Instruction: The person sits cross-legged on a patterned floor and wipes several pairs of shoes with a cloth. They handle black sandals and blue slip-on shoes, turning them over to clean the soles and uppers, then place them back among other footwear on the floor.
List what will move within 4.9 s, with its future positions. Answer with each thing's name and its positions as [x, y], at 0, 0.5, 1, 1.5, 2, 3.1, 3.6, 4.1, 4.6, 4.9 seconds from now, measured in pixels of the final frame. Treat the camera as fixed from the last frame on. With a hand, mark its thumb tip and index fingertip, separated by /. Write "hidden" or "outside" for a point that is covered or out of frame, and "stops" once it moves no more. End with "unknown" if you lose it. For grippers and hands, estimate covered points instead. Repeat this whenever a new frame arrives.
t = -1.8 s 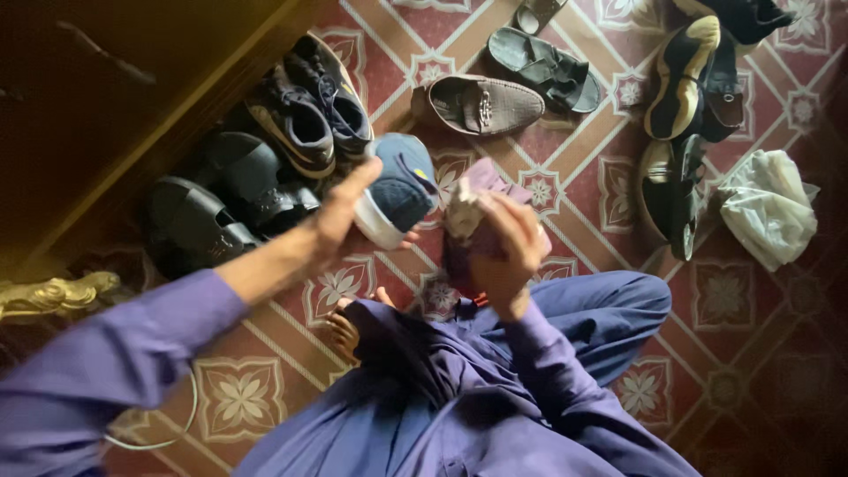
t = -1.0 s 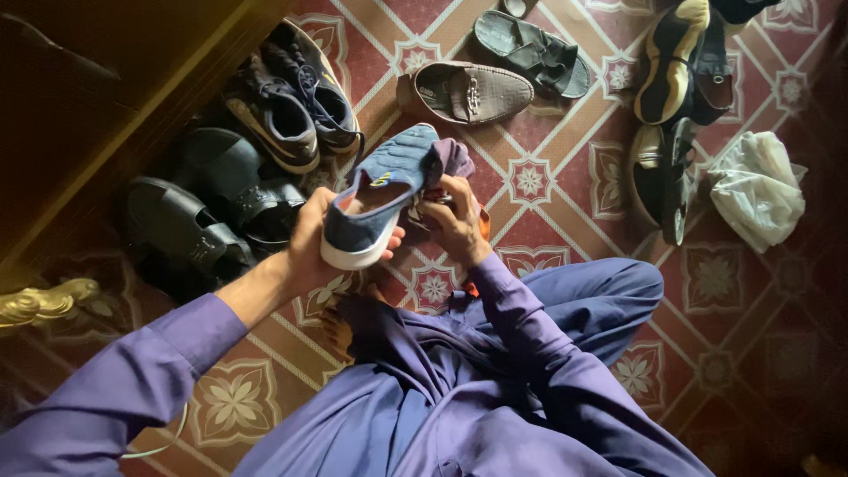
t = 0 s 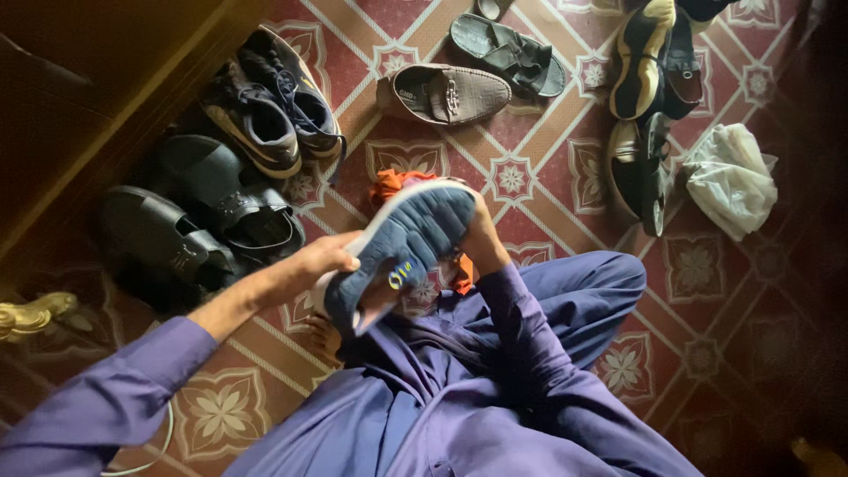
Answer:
blue slip-on shoe with white sole: [395, 252] [401, 248] [386, 224] [381, 218] [366, 251] [373, 206] [377, 218] [384, 181] [364, 141] [405, 165]
purple and red patterned cloth: [444, 265] [406, 182] [443, 181] [425, 250] [417, 174] [427, 207] [426, 199] [433, 154] [424, 265] [399, 282]
left hand: [357, 263]/[388, 241] [397, 264]/[392, 202] [411, 243]/[390, 182] [363, 206]/[399, 180] [377, 183]/[407, 182] [361, 128]/[407, 148] [374, 139]/[418, 164] [335, 111]/[405, 124] [304, 89]/[379, 102] [356, 108]/[406, 128]
right hand: [461, 184]/[440, 177] [449, 194]/[437, 183] [433, 201]/[426, 184] [429, 216]/[428, 191] [407, 203]/[412, 182] [437, 186]/[443, 164] [419, 198]/[423, 181] [440, 146]/[437, 129] [438, 250]/[422, 238] [413, 242]/[387, 212]

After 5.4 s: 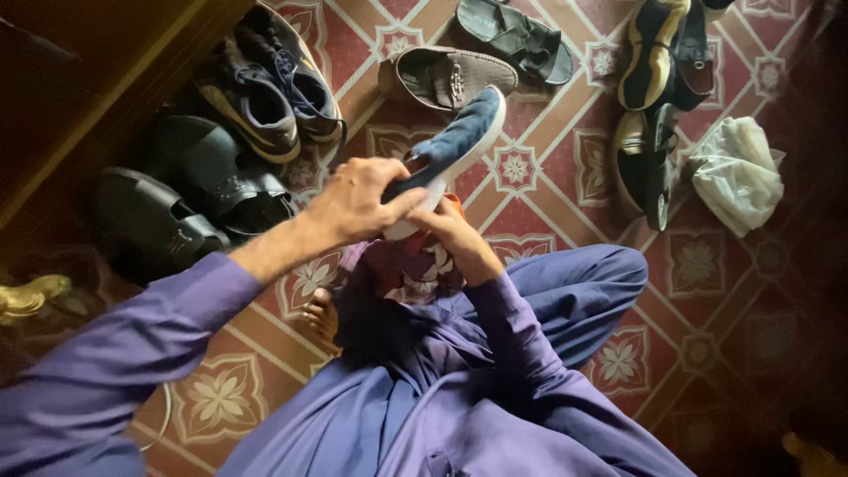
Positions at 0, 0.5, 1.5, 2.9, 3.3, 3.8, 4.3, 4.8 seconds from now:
blue slip-on shoe with white sole: [444, 156] [427, 170] [405, 233] [370, 136] [395, 159] [362, 132] [393, 159] [400, 166]
purple and red patterned cloth: [404, 262] [404, 269] [446, 161] [391, 203] [436, 125] [402, 200] [410, 241] [418, 224]
left hand: [423, 194]/[404, 183] [409, 214]/[395, 160] [360, 286]/[392, 219] [369, 215]/[367, 141] [381, 238]/[391, 162] [364, 206]/[351, 136] [390, 187]/[405, 147] [406, 199]/[388, 196]
right hand: [412, 211]/[406, 199] [398, 230]/[394, 217] [457, 156]/[457, 137] [397, 206]/[408, 194] [438, 104]/[443, 72] [398, 220]/[399, 195] [400, 242]/[449, 186] [420, 213]/[427, 146]

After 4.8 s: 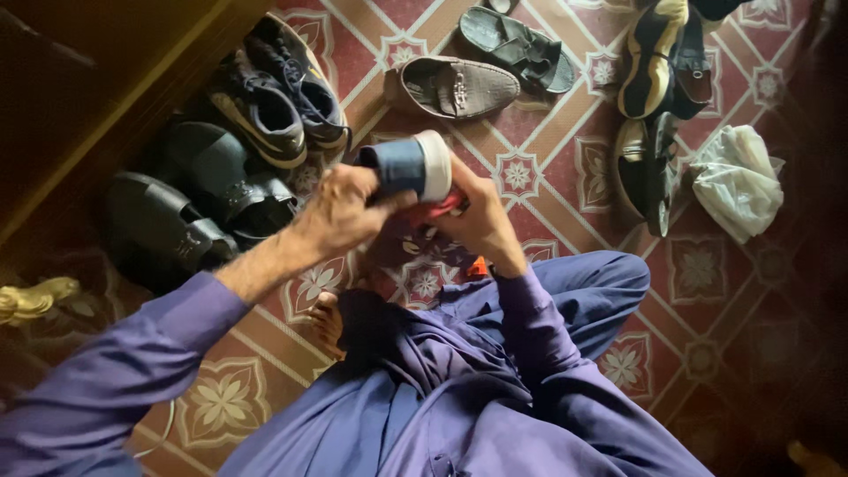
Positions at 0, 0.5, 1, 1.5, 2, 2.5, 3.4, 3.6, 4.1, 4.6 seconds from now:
blue slip-on shoe with white sole: [404, 168] [367, 169] [359, 156] [325, 205] [409, 224] [426, 191] [411, 178] [408, 204] [447, 219] [498, 180]
purple and red patterned cloth: [421, 225] [409, 182] [422, 210] [414, 217] [428, 193] [441, 233] [422, 219] [449, 188] [473, 194] [453, 233]
left hand: [410, 200]/[393, 198] [373, 134]/[374, 176] [316, 83]/[349, 120] [412, 184]/[392, 194] [432, 275]/[430, 250] [395, 252]/[407, 210] [389, 211]/[396, 195] [401, 230]/[406, 213] [388, 220]/[413, 205] [504, 182]/[512, 136]
right hand: [424, 214]/[431, 149] [397, 199]/[400, 163] [440, 189]/[430, 178] [410, 197]/[420, 176] [416, 203]/[408, 188] [449, 188]/[434, 194] [421, 194]/[454, 165] [453, 151]/[483, 135] [494, 158]/[456, 159] [527, 172]/[504, 169]

